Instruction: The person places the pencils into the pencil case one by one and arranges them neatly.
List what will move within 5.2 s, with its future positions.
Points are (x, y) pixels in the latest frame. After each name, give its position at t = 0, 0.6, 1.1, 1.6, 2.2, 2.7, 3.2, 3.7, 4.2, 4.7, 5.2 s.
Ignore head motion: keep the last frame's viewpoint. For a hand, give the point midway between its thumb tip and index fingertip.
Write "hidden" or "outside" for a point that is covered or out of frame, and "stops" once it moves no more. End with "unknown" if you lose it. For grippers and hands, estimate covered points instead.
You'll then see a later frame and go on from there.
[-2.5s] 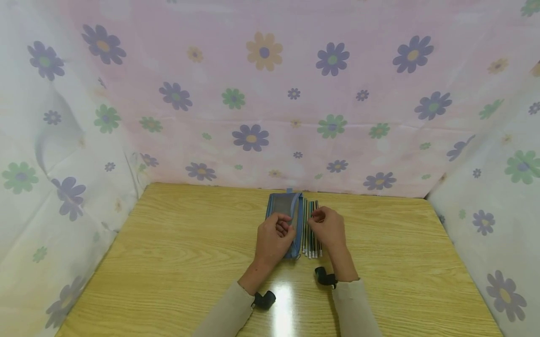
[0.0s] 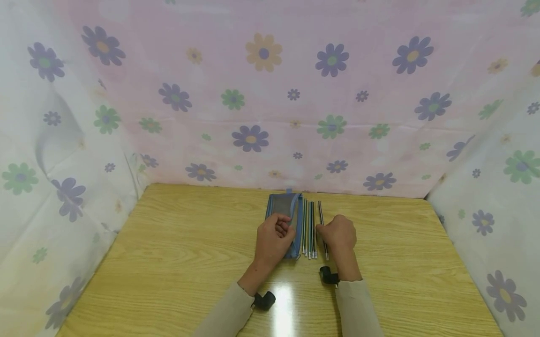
dark blue striped pencil: (323, 230) (320, 227) (314, 227) (307, 227) (300, 224) (296, 224) hidden hidden hidden hidden hidden
right hand: (318, 231) (313, 231) (308, 229) (302, 227) (294, 223) (291, 222) (292, 222) (300, 219) (309, 219) (314, 223) (313, 226)

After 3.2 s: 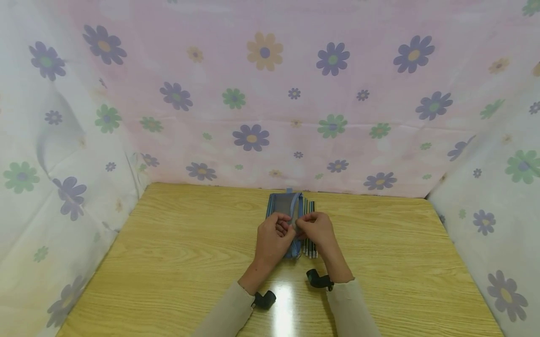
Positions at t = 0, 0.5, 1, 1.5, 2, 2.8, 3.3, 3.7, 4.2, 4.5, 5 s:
yellow striped pencil: (316, 228) (316, 228) (316, 228) (316, 228) (316, 229) (320, 230) (320, 230) (316, 229) (314, 229) (310, 227) (305, 228)
right hand: (292, 221) (301, 218) (310, 219) (314, 223) (313, 226) (315, 230) (313, 231) (310, 230) (307, 228) (305, 226) (300, 225)

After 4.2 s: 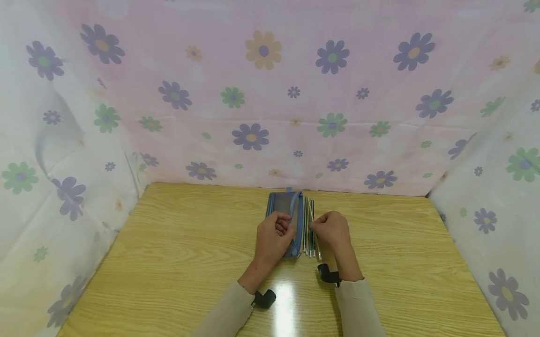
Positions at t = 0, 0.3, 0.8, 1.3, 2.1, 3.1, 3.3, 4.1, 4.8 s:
yellow striped pencil: (314, 228) (310, 227) (305, 228) (300, 224) (297, 223) hidden hidden hidden hidden
right hand: (307, 227) (305, 225) (300, 224) (295, 221) (292, 220) (294, 217) (298, 216) (309, 216) (311, 219)

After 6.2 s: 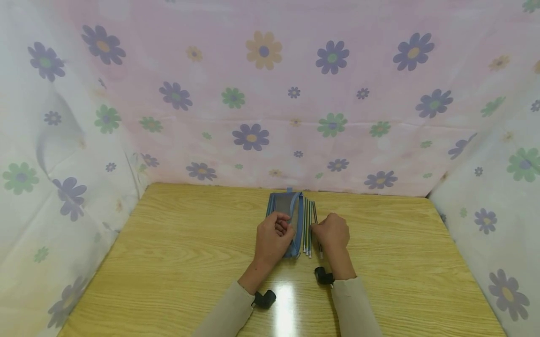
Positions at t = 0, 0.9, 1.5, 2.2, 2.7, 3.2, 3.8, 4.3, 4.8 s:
dark blue striped pencil: (317, 229) (321, 230) (317, 228) (309, 227) (302, 225) (299, 224) (296, 222) hidden hidden
right hand: (312, 231) (314, 231) (309, 229) (302, 225) (298, 222) (294, 220) (292, 220) (290, 220) (294, 218)

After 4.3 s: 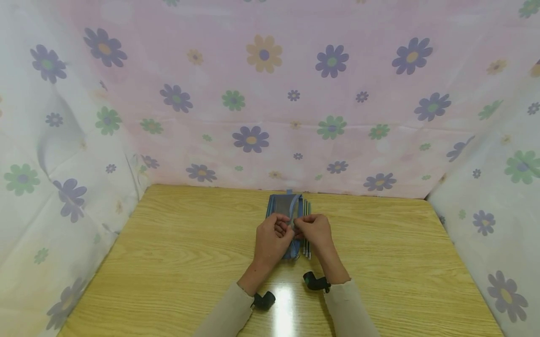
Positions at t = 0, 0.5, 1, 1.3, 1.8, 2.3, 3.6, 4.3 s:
right hand: (290, 222) (294, 220) (303, 219) (306, 220) (307, 225) (306, 226) (308, 233) (306, 232)

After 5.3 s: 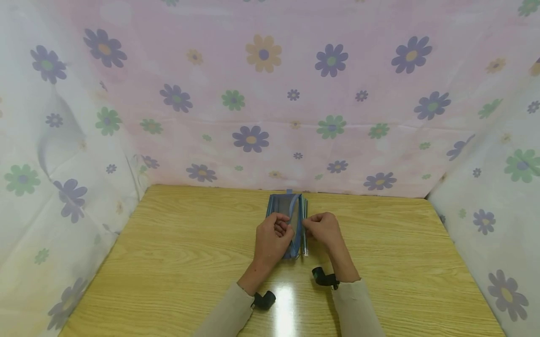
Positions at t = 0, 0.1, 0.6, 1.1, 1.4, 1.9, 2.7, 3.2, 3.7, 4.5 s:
right hand: (298, 223) (297, 222) (294, 221) (292, 221) (292, 221) (294, 220) (303, 221) (304, 224) (304, 225) (308, 232)

